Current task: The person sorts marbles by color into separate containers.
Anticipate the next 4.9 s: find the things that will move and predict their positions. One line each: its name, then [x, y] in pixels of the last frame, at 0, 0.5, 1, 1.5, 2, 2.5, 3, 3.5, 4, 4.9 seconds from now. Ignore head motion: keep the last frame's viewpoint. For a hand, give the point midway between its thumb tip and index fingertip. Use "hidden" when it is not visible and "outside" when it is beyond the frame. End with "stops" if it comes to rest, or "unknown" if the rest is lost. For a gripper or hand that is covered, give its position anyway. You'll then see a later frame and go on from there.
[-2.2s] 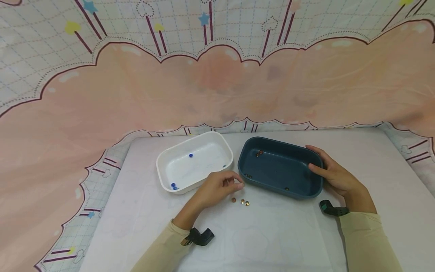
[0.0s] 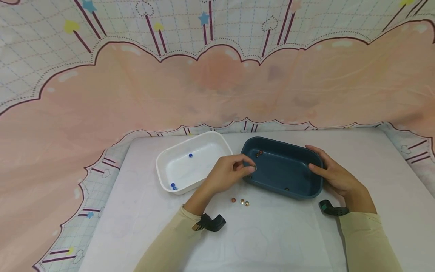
left hand: [250, 169] [251, 164] [251, 162] [251, 162] [246, 168] [237, 182] [233, 194] [230, 199] stops

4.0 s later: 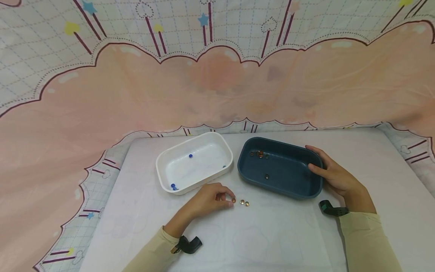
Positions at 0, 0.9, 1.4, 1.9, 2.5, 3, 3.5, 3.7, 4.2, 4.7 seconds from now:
amber glass marble: [234, 201] [234, 200] [235, 200] [235, 200] [235, 199] [235, 199] [235, 198] [235, 196] [236, 193] [236, 187]
left hand: [229, 202] [230, 201] [231, 200] [231, 200] [231, 199] [231, 199] [232, 198] [231, 196] [233, 194] [233, 189]

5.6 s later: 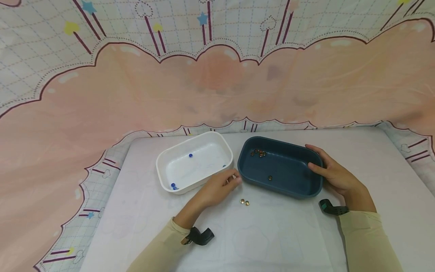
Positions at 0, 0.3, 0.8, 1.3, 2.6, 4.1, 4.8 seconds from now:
amber glass marble: [239, 178] [243, 174] [249, 167] [250, 162] [253, 158] hidden [245, 173]
left hand: [237, 181] [240, 176] [245, 169] [247, 163] [249, 158] [245, 169] [243, 190]

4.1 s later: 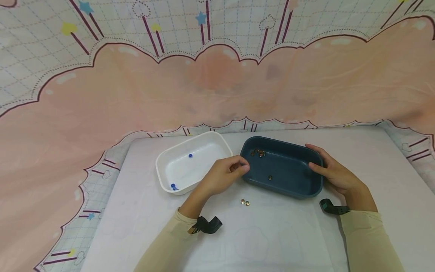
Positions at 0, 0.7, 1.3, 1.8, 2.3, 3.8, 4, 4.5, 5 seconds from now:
amber glass marble: [243, 202] [243, 202] [243, 202] [243, 202] [243, 202] [244, 200] [244, 198] [245, 195] [246, 185]
left hand: [244, 169] [243, 190] [240, 201] [239, 202] [239, 202] [240, 200] [240, 198] [241, 194] [242, 186]

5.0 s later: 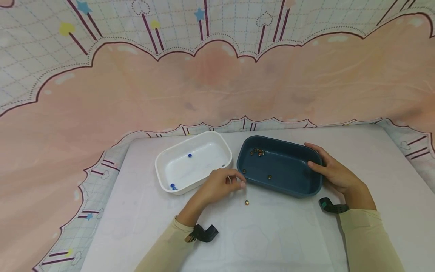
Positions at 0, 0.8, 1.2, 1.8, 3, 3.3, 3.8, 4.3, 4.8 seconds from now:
amber glass marble: [245, 183] [249, 166] [249, 158] [250, 155] hidden hidden hidden hidden hidden
left hand: [241, 184] [245, 168] [245, 161] [246, 158] [244, 164] [243, 172] [243, 186] [243, 197] [244, 199]

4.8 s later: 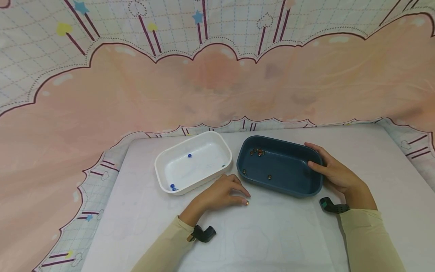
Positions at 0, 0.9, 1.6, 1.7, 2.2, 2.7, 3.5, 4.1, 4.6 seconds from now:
amber glass marble: [247, 203] [248, 202] [247, 202] [247, 202] [248, 199] [249, 192] [254, 176] [257, 166] [257, 161]
left hand: [243, 201] [244, 202] [244, 202] [244, 202] [244, 200] [245, 193] [249, 177] [252, 167] [253, 162]

